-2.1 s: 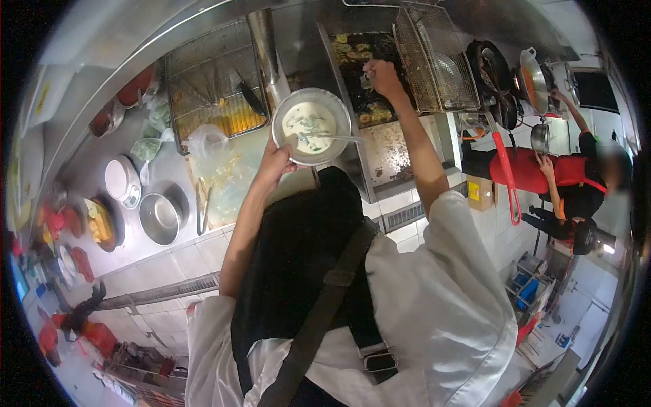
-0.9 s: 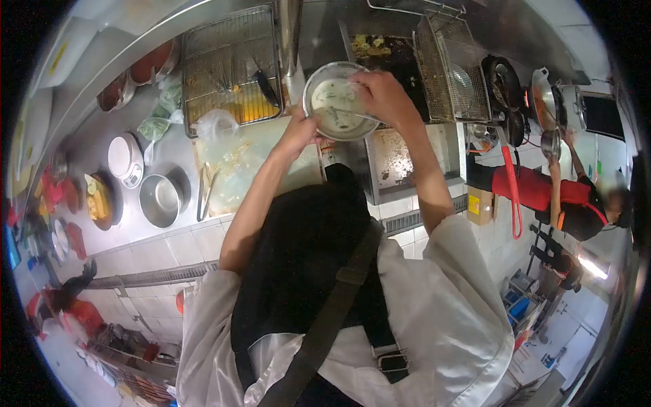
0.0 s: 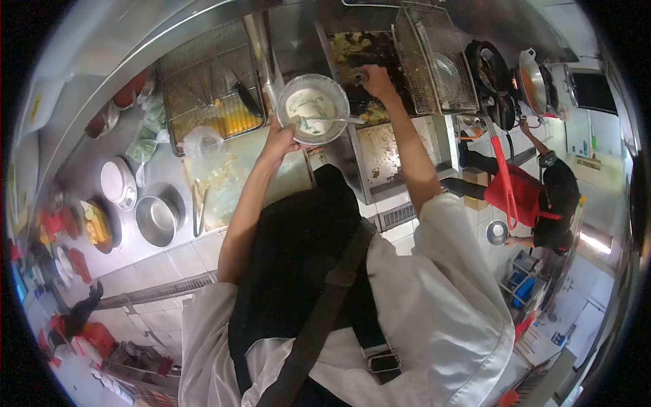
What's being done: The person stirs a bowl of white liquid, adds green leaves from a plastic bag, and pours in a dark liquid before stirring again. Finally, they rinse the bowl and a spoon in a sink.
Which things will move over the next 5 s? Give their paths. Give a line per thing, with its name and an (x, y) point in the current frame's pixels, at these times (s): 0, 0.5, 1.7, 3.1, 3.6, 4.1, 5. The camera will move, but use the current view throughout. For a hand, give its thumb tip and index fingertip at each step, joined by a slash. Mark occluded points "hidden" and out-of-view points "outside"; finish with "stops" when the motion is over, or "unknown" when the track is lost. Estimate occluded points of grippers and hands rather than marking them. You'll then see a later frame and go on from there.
metal bowl of white batter: (313, 110) (311, 108) (322, 107) (327, 100) (324, 101) (327, 96) (321, 106)
metal spoon: (334, 119) hidden (341, 118) (344, 111) (359, 100) (358, 79) (341, 95)
batter-coated green leaf: hidden hidden hidden hidden (317, 110) (331, 98) (385, 49)
left hand: (296, 125)/(289, 108) (293, 126)/(286, 107) (302, 119)/(298, 104) (308, 115)/(300, 94) (305, 117)/(306, 105) (310, 109)/(310, 99) (304, 118)/(304, 111)
right hand: (364, 73)/(357, 68) (318, 100)/(318, 94) (372, 80)/(371, 76) (371, 79)/(374, 76) (318, 119)/(325, 112) (339, 94)/(340, 91) (389, 51)/(391, 50)

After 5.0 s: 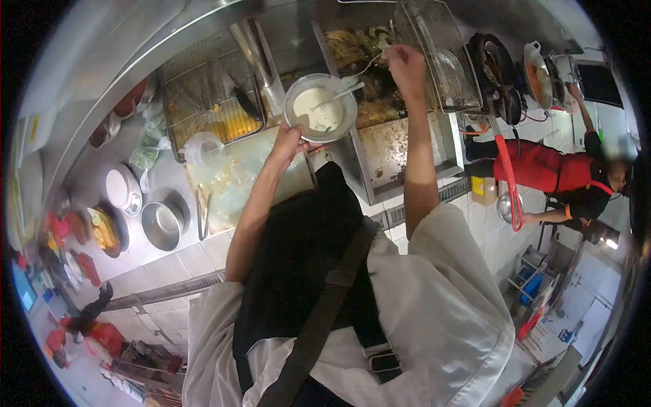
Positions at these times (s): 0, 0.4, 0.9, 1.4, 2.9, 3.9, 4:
metal bowl of white batter: (319, 108) (317, 105) (308, 107) (311, 109) (334, 103) (303, 112) (303, 111)
metal spoon: (339, 96) (336, 93) (328, 93) (333, 93) (352, 95) (305, 80) (305, 79)
batter-coated green leaf: hidden hidden (312, 124) (311, 119) (375, 56) hidden hidden
left hand: (302, 121)/(302, 114) (299, 120)/(296, 109) (292, 126)/(285, 112) (295, 125)/(288, 109) (315, 115)/(312, 101) (286, 135)/(281, 116) (286, 133)/(281, 114)
right hand: (386, 50)/(389, 48) (391, 53)/(392, 50) (322, 113)/(325, 104) (323, 117)/(324, 108) (386, 49)/(384, 45) (303, 120)/(301, 100) (302, 120)/(299, 101)

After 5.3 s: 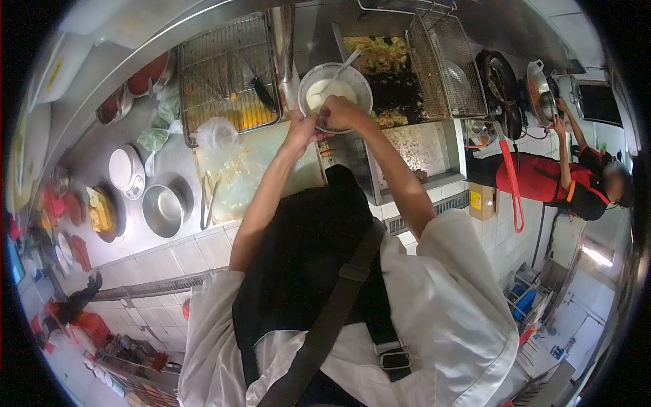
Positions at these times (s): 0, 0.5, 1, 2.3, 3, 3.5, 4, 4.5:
metal bowl of white batter: (335, 98) (335, 99) (351, 83) (262, 174) (245, 179) (217, 190) stops
metal spoon: (341, 71) (341, 72) (367, 65) (252, 161) (182, 195) (128, 219) stops
plastic bag of green leaves: (153, 139) (153, 139) (153, 139) (153, 139) (154, 138) (156, 164) (187, 213) (161, 204)
left hand: (317, 110)/(310, 96) (317, 115)/(312, 97) (335, 92)/(330, 80) (254, 199)/(244, 180) (155, 150)/(149, 147) (135, 169)/(143, 170) (177, 201)/(188, 194) (152, 196)/(157, 187)
right hand: (324, 117)/(327, 110) (332, 119)/(330, 112) (359, 104)/(362, 100) (287, 159)/(280, 150) (268, 192)/(256, 176) (243, 178)/(239, 156) (191, 211)/(188, 203) (212, 126)/(222, 119)

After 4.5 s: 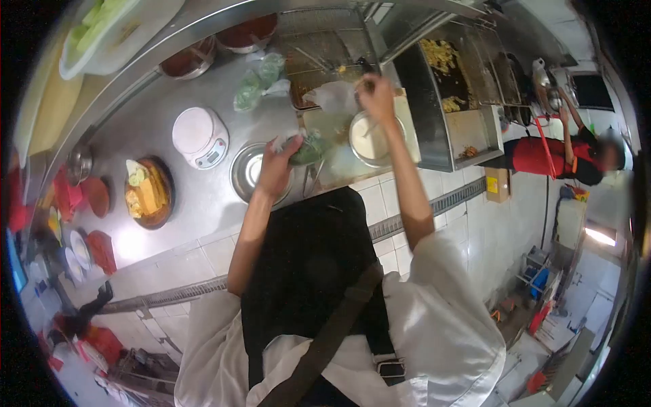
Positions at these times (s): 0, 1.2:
plastic bag of green leaves: (304, 150) (315, 165)
left hand: (300, 137)/(302, 130) (316, 163)/(318, 154)
right hand: (357, 83)/(363, 80) (322, 164)/(325, 155)

